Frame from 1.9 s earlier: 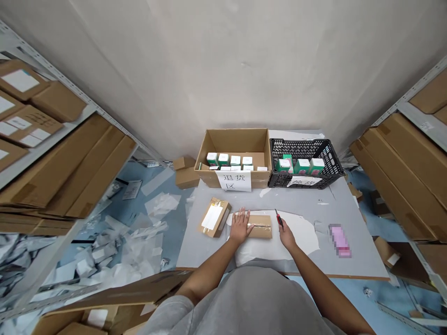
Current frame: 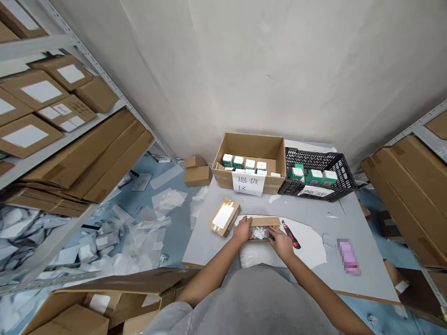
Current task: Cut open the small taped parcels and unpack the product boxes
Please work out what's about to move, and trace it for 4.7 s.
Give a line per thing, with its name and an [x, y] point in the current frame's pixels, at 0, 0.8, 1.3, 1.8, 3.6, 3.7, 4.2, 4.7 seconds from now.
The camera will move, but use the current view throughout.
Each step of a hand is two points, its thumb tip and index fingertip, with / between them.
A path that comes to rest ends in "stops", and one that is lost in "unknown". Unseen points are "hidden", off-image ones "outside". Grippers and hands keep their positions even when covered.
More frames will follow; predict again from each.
left hand: [250, 230]/[251, 217] [256, 230]/[255, 215] [257, 233]/[255, 216] [258, 241]/[254, 217] [247, 207]/[247, 209] [246, 209]/[245, 208] [251, 221]/[255, 211] [251, 221]/[254, 216]
right hand: [271, 238]/[265, 230] [270, 234]/[268, 216] unknown

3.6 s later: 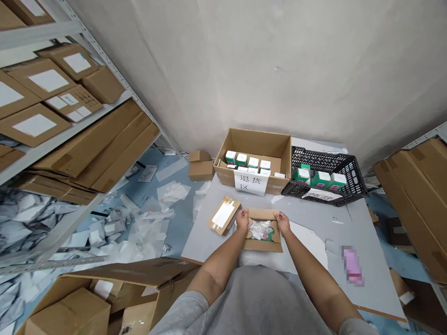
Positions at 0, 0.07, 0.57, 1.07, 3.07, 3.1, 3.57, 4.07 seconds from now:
left hand: [249, 207]/[249, 208] [248, 208]/[246, 207] [252, 221]/[256, 210] [252, 221]/[255, 216] [245, 224]/[245, 219] [245, 224]/[245, 220] [243, 226]/[243, 224] [241, 224]/[238, 216]
right hand: [274, 210]/[274, 214] [274, 211]/[275, 212] [274, 220]/[270, 212] [272, 223]/[269, 218] [276, 230]/[283, 223] [275, 230]/[282, 223] [266, 237]/[262, 223] [275, 230]/[273, 226]

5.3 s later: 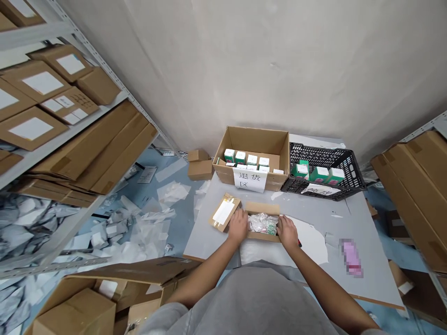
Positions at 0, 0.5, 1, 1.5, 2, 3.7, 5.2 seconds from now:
small taped cardboard parcel: [263, 223] [260, 230] [259, 230] [257, 228] [254, 226] [252, 221] [271, 241]
green and pink product box: [267, 226] [267, 226] [267, 226] [258, 228] [256, 228] [252, 224] [268, 225]
left hand: [247, 221]/[247, 215] [258, 237]/[258, 230] [254, 229]/[258, 227] [253, 229]/[256, 222] [250, 224]/[252, 224] [247, 227]/[250, 220] unknown
right hand: [279, 228]/[278, 217] [267, 237]/[263, 238] [271, 229]/[266, 228] [266, 233]/[263, 230] [264, 235]/[261, 226] [262, 233]/[256, 223] [272, 233]/[274, 221]

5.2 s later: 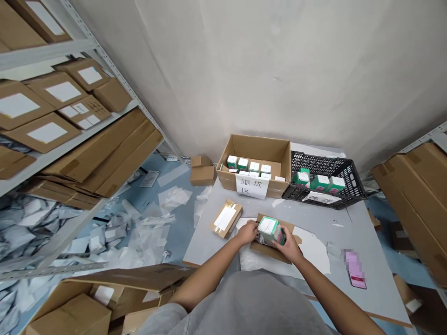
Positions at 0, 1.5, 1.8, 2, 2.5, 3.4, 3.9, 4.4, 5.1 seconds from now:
small taped cardboard parcel: [274, 244] [281, 210] stops
green and pink product box: [270, 231] [273, 221] [271, 214] [274, 215] [274, 217] [280, 217] [271, 210] [272, 216] [271, 225]
right hand: [274, 240]/[275, 227] [273, 222]/[277, 206] [268, 220]/[277, 206] [273, 215]/[279, 204] [276, 214]/[277, 203] [278, 214]/[280, 206] [268, 217]/[273, 205] [274, 216]/[279, 202] [274, 226]/[276, 207]

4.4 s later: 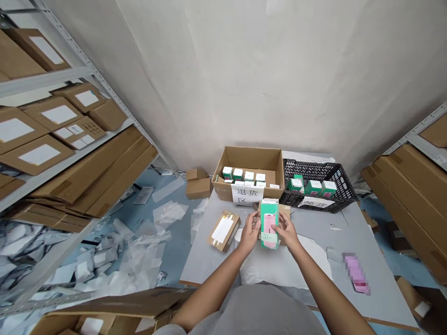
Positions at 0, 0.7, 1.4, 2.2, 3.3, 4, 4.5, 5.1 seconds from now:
green and pink product box: [270, 224] [268, 233] [266, 234] [268, 231] [267, 230] [268, 225] [268, 203] [273, 174]
left hand: [260, 220]/[260, 212] [270, 206]/[272, 207] [261, 191]/[260, 202] [266, 207]/[274, 206] [269, 206]/[274, 206] [269, 224]/[264, 199] [259, 209]/[267, 192] [272, 179]/[273, 170]
right hand: [271, 224]/[275, 210] [271, 234]/[272, 215] [269, 236]/[270, 217] [270, 232]/[272, 214] [269, 231]/[272, 212] [270, 229]/[270, 211] [274, 211]/[271, 193] [275, 177]/[274, 169]

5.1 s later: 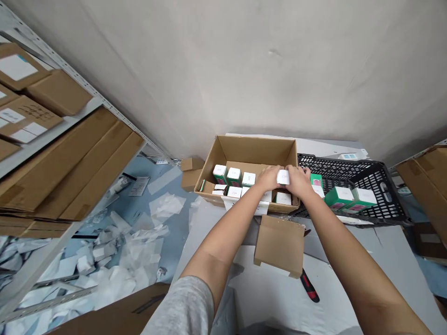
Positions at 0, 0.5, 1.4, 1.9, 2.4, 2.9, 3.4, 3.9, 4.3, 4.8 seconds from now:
small taped cardboard parcel: [279, 245] [279, 245] [282, 247] outside hidden hidden hidden hidden hidden hidden
small taped parcel with white label: [214, 242] [214, 242] [214, 242] [214, 242] [214, 242] [220, 243] [253, 247] [264, 252] stops
red and black utility knife: [309, 285] [309, 285] [309, 285] [309, 285] [309, 285] [309, 285] [309, 285] [309, 285] [309, 285] [302, 272]
clear bubble wrap: hidden hidden hidden hidden [339, 282] [318, 273] [399, 284] stops
left hand: [281, 185]/[283, 172] [274, 191]/[279, 185] [264, 245]/[259, 236] [430, 285]/[416, 240] [280, 270]/[276, 258] [226, 266]/[210, 249] [248, 272]/[240, 241] [255, 276]/[244, 241] [258, 275]/[248, 236] [261, 262]/[241, 236]
right hand: [286, 182]/[285, 171] [284, 187]/[281, 185] [295, 259]/[295, 249] outside [339, 283]/[340, 268] [319, 288]/[315, 284] [316, 269]/[317, 251] [281, 268]/[283, 249] [289, 264]/[287, 253] [305, 284]/[304, 274]

